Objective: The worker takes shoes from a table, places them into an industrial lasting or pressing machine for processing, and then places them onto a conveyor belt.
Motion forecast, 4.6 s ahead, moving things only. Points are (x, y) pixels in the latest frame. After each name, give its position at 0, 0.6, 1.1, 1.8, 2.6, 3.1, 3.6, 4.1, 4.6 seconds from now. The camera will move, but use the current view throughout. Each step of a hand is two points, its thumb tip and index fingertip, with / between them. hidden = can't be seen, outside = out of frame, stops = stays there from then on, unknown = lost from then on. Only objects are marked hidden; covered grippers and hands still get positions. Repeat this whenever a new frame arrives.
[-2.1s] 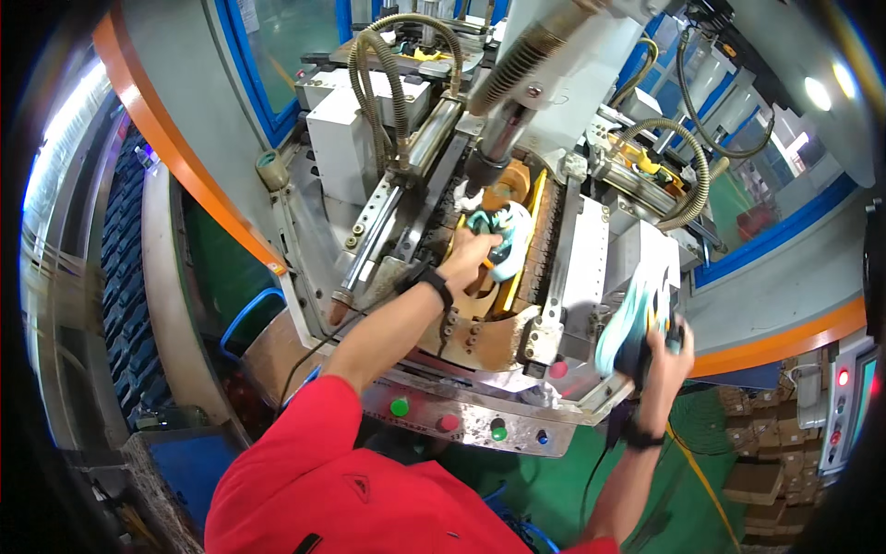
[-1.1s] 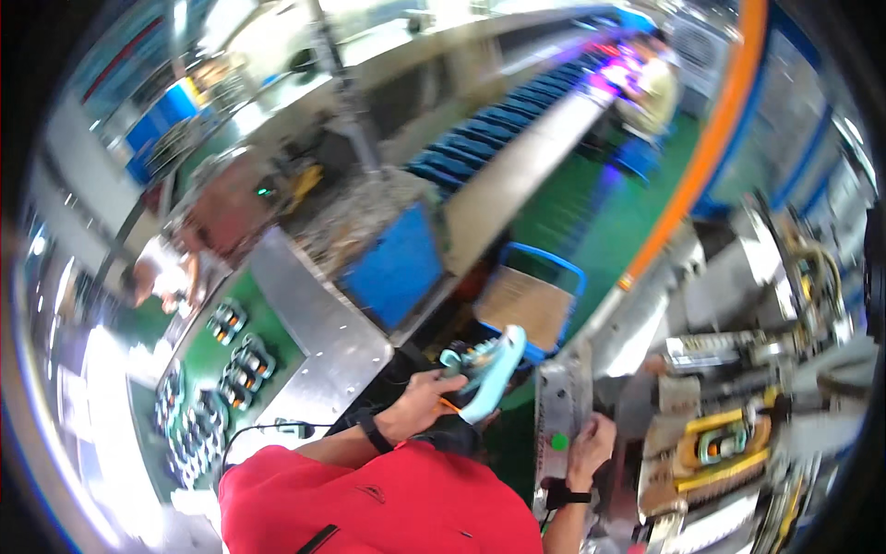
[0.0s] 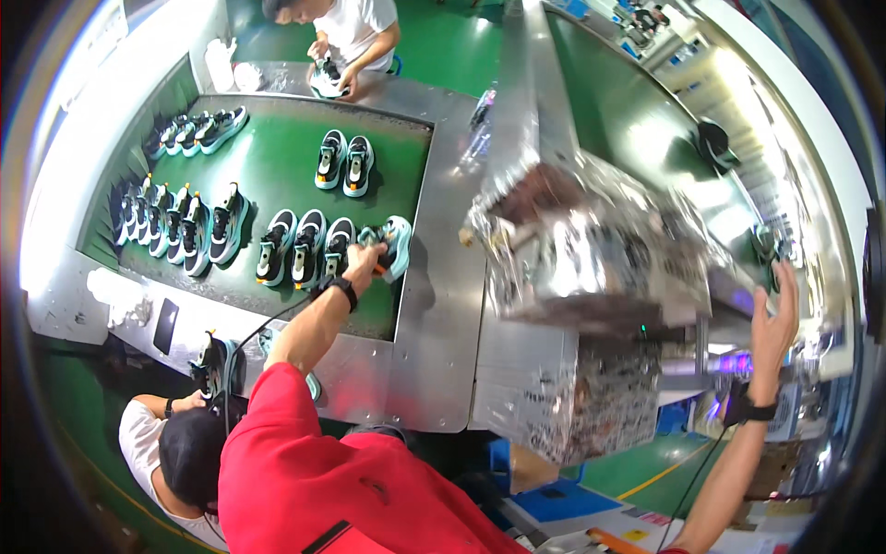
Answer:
black and turquoise sneaker: (388, 248) (392, 172) (375, 172) stops
black and turquoise sneaker: hidden (707, 140) (724, 145) outside outside outside outside outside outside
left hand: (383, 245)/(379, 250) (393, 211)/(375, 196) (473, 387)/(480, 385) outside outside outside outside outside outside
right hand: (767, 287)/(779, 263) (709, 130)/(728, 138) (748, 160)/(754, 156) outside outside outside outside outside unknown

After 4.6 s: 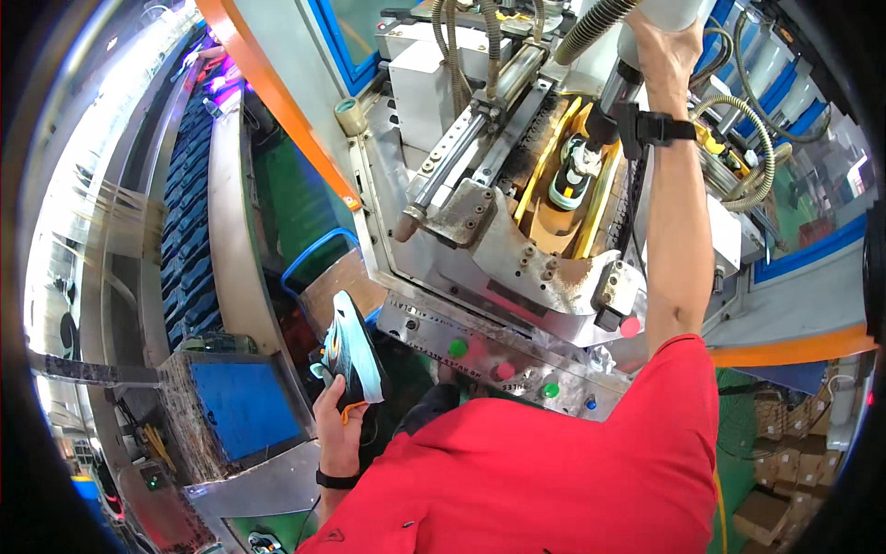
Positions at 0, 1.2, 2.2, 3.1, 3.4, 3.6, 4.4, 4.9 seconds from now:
black and turquoise sneaker: (350, 355) (346, 481) (256, 530) stops
black and turquoise sneaker: hidden hidden (122, 510) (113, 484) (263, 377) (473, 297) (678, 239) (571, 180)
black and turquoise sneaker: hidden hidden hidden (565, 190) (565, 190) (565, 190) (577, 197) (343, 297)
left hand: (336, 377)/(343, 370) (356, 471)/(361, 468) (267, 521)/(269, 526) (172, 496)/(173, 443) (258, 414)/(267, 356) (463, 333)/(444, 273) (574, 196)/(572, 195) (340, 339)/(340, 314)
right hand: (638, 6)/outside (565, 24)/outside (113, 496)/(114, 511) unknown

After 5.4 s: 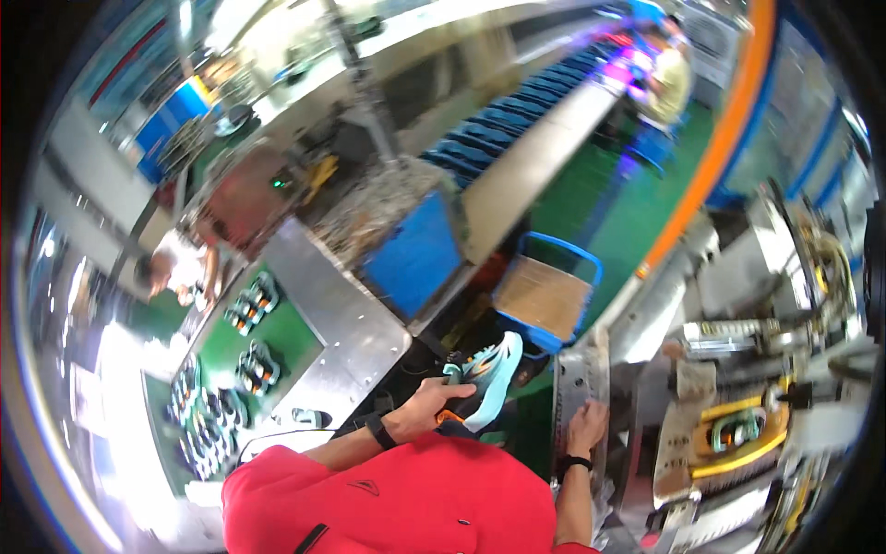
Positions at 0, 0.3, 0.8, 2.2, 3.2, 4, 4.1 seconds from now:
black and turquoise sneaker: (485, 379) (388, 368) (288, 352) hidden hidden hidden hidden
black and turquoise sneaker: hidden hidden hidden (373, 262) outside (730, 442) (731, 438)
black and turquoise sneaker: hidden hidden hidden hidden (758, 460) (684, 332) (665, 322)
left hand: (469, 387)/(474, 386) (388, 375)/(391, 375) (295, 352)/(291, 361) (359, 261)/(414, 285) (724, 471)/(733, 433) (602, 345)/(613, 334) (586, 337)/(596, 325)
right hand: (586, 408)/(590, 401) (597, 387)/(600, 380) (312, 95)/(311, 82) (436, 260)/(405, 209) outside (746, 434)/(756, 444) (747, 432)/(757, 442)

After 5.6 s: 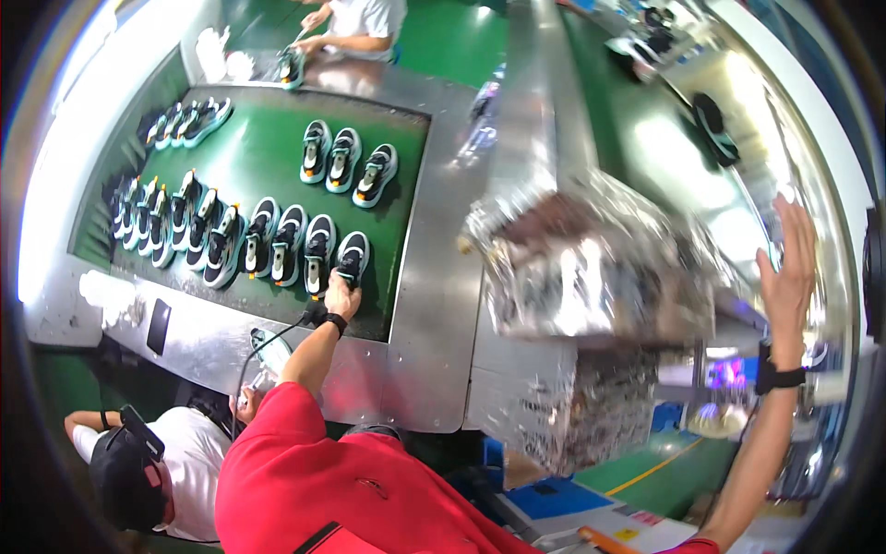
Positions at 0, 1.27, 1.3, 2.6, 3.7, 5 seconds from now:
black and turquoise sneaker: hidden (800, 435) (784, 468) outside outside outside
left hand: (353, 288)/(337, 267) (515, 442)/(526, 409) (530, 460)/(547, 418) outside outside/(535, 551) (486, 553)/(487, 548)
right hand: (775, 253)/(781, 201) (750, 443)/(805, 416) (729, 473)/(789, 447) outside outside unknown

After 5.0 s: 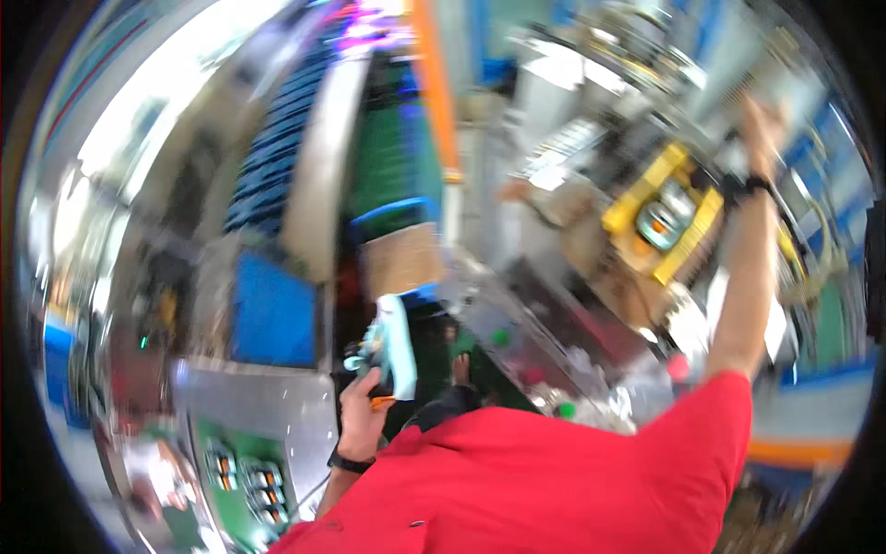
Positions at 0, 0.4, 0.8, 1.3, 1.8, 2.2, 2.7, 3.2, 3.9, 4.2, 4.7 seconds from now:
black and turquoise sneaker: (388, 349) (305, 431) (240, 442) (209, 436) stops
black and turquoise sneaker: hidden (89, 322) (89, 322) (90, 313) (95, 308) (78, 296) (171, 275) (195, 304) (214, 275) (198, 289) (206, 281)
left hand: (385, 371)/(391, 364) (331, 425)/(337, 425) (258, 437)/(265, 441) (236, 429)/(229, 441) (242, 420)/(241, 435) (274, 414)/(285, 413) (202, 314)/(180, 317) (211, 292)/(195, 303) (241, 288)/(203, 297) (227, 306)/(194, 306) (223, 309)/(200, 306)

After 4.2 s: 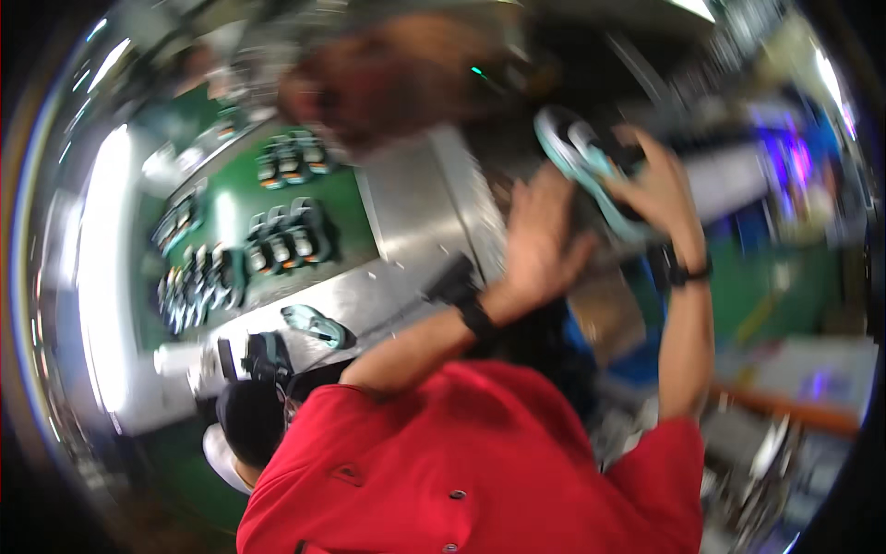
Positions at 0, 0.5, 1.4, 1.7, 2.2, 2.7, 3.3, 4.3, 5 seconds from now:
black and turquoise sneaker: hidden hidden outside outside outside (686, 491) (550, 470) (332, 139) (297, 210)
black and turquoise sneaker: (592, 169) (621, 204) outside outside outside (644, 538) (644, 544) hidden hidden
left hand: (587, 240)/(573, 177) (594, 259)/(581, 197) outside/(633, 538) (636, 553)/(652, 532) (639, 549)/(635, 546) (637, 448)/(643, 430) (517, 425)/(514, 417) (349, 158)/(339, 159) (452, 260)/(471, 260)
right hand: (608, 175)/(626, 132) (630, 183)/(652, 154) outside outside outside (650, 535)/(646, 550) (587, 452)/(590, 450) outside outside

